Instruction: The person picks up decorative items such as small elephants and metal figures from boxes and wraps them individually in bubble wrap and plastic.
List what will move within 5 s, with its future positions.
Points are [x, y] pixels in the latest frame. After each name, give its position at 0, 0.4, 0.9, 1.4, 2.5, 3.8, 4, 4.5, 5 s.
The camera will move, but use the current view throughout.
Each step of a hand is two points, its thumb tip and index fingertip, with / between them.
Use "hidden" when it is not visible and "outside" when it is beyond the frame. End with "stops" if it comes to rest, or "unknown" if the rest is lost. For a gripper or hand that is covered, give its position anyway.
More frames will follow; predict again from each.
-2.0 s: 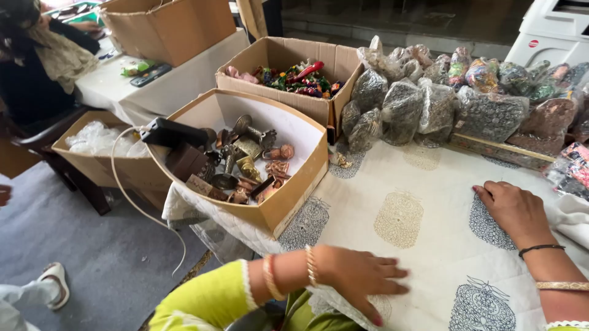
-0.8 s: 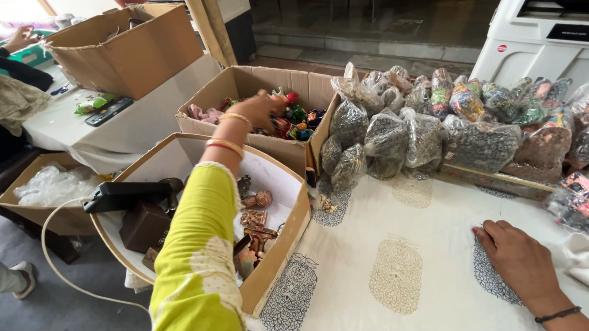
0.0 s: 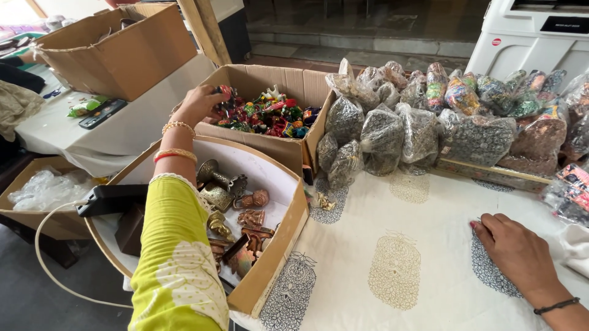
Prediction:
dark blue painted horse figurine: hidden [215, 99] [220, 84] [371, 70] [467, 213] [498, 212] [492, 213] [482, 210] [465, 234]
white wiping cloth: [576, 250] [576, 250] [576, 250] [576, 250] [491, 218] [521, 221] [503, 228] [526, 218] [527, 230]
left hand: [225, 96]/[224, 96] [209, 73]/[212, 88] [216, 90]/[207, 75] [363, 79]/[379, 54] [478, 230]/[481, 211] [503, 235]/[492, 196] [490, 229]/[489, 195] [471, 217]/[486, 187] [459, 228]/[474, 226]
right hand: [475, 228]/[488, 234] [474, 228]/[488, 234] [474, 229]/[485, 235] [464, 227]/[475, 230] [474, 230]/[502, 203] [588, 222]/[536, 204] [546, 218]/[498, 204] [553, 206]/[526, 227] [536, 213]/[526, 211]

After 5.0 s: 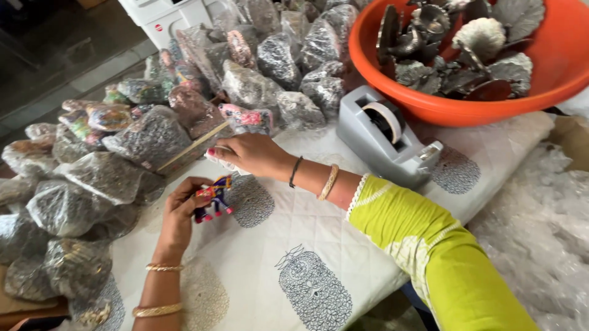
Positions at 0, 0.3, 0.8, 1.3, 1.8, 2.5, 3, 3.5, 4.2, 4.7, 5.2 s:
dark blue painted horse figurine: [212, 197] [213, 201] [216, 192] [210, 191] [205, 191] [203, 199] [195, 204] [205, 195] [201, 212] stops
white wiping cloth: [225, 163] [244, 158] [278, 149] stops
small clear plastic scrap: hidden hidden hidden hidden hidden hidden outside outside [390, 158] [315, 197] [284, 174]
crumpled bubble wrap piece: hidden hidden hidden hidden hidden hidden [567, 220] [565, 222] [469, 173] [459, 203] outside
left hand: [204, 197]/[211, 186] [206, 199]/[210, 193] [205, 191]/[209, 192] [187, 189]/[192, 186] [183, 192]/[187, 187] [186, 192]/[189, 192] [177, 196]/[181, 202] [182, 193]/[189, 189] [321, 206]/[321, 180] [303, 192]/[301, 192] [265, 174]/[261, 171]
right hand: [212, 151]/[219, 150] [250, 182]/[263, 169] [357, 222]/[349, 213] [493, 259]/[489, 231] [555, 218]/[555, 201] [552, 233]/[569, 216] outside outside [414, 146]/[387, 135] [361, 219]/[361, 180] outside

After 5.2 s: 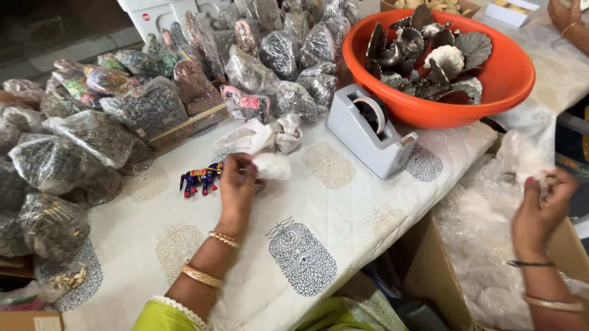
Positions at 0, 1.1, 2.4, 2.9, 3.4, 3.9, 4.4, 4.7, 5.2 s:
small clear plastic scrap: [271, 166] [310, 177] [232, 174] [235, 166] [235, 170] [231, 176] [228, 171] [231, 173] [237, 176]
left hand: [253, 165]/[250, 161] [294, 176]/[291, 167] [217, 169]/[216, 164] [232, 182]/[232, 170] [234, 176]/[224, 165] [226, 178]/[225, 174] [229, 174]/[225, 171] [227, 172]/[230, 168] [231, 178]/[229, 183]
right hand: [528, 179]/[544, 176] [382, 175]/[371, 145] [241, 172]/[228, 158] [247, 163]/[236, 157] [246, 170]/[239, 166] [237, 176]/[232, 166] [231, 180]/[227, 162] [232, 170]/[235, 164] [237, 186]/[233, 170]

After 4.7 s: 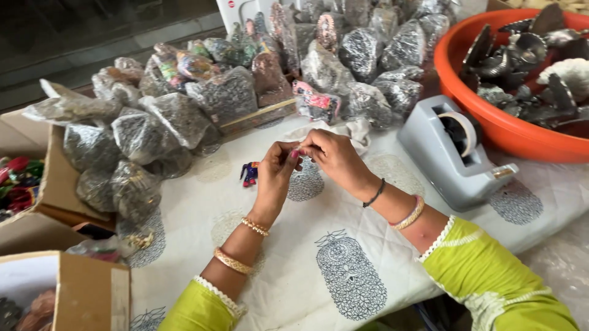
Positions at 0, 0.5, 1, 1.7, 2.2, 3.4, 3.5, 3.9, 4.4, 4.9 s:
small bubble wrap piece: hidden hidden hidden hidden hidden hidden hidden [543, 269] [547, 237] hidden
left hand: [296, 151]/[299, 148] [298, 158]/[296, 162] [297, 167]/[310, 179] [308, 173]/[317, 184] [312, 174]/[319, 186] outside/[548, 318] [497, 322]/[515, 312] [536, 257]/[524, 259] [553, 226]/[535, 223] [495, 300]/[492, 278]
right hand: [302, 150]/[306, 145] [306, 165]/[305, 150] [555, 203]/[560, 200] [552, 242]/[551, 244] [531, 269]/[539, 279] [507, 268]/[511, 236] [502, 256]/[510, 232] [529, 253]/[516, 227] [549, 246]/[543, 223] [515, 261]/[509, 233]

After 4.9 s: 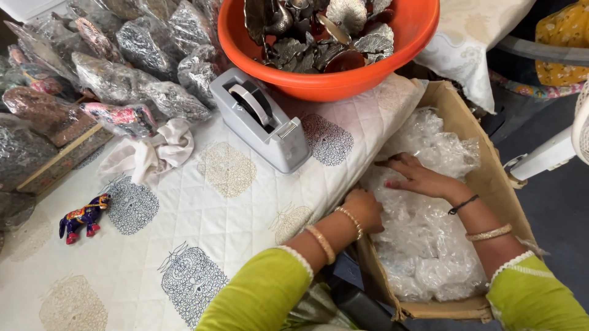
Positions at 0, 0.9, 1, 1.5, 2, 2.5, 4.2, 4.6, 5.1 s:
large bubble wrap sheet: hidden [440, 253] [440, 249] [400, 210] [409, 188] [436, 139] [138, 163] [130, 167] [134, 226]
left hand: [383, 228]/[379, 208] [411, 259]/[421, 256] [411, 252]/[416, 243] [369, 193]/[377, 182] [401, 195]/[374, 183] [390, 276]/[387, 269] [92, 149]/[109, 160] [102, 171]/[95, 166] [86, 188]/[75, 187]
right hand: [387, 188]/[378, 163] [391, 190]/[379, 166] [390, 192]/[381, 170] [395, 204]/[374, 176] [405, 171]/[392, 154] [443, 122]/[437, 121] unknown

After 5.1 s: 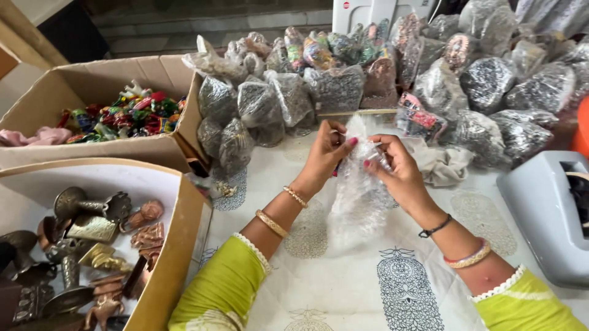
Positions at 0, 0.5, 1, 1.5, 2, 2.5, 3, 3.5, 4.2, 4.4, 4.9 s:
large bubble wrap sheet: [357, 188] [385, 167] [378, 143] [381, 174] [378, 166] [377, 184] [378, 178] [375, 187] [373, 182] [364, 189] [359, 171]
left hand: [353, 139]/[344, 133] [371, 158]/[367, 141] [310, 128]/[316, 126] [370, 162]/[361, 138] [312, 142]/[316, 147] [356, 155]/[343, 128] [326, 141]/[327, 145] [340, 137]/[347, 139] [339, 139]/[349, 140] [329, 134]/[340, 133] [326, 138]/[335, 127]
right hand: [367, 166]/[372, 140] [383, 152]/[391, 129] [409, 140]/[408, 131] [382, 151]/[393, 140] [425, 129]/[424, 125] [387, 150]/[392, 139] [427, 124]/[429, 126] [408, 138]/[406, 137] [425, 125]/[423, 125] [410, 145]/[400, 122] [391, 170]/[377, 161]

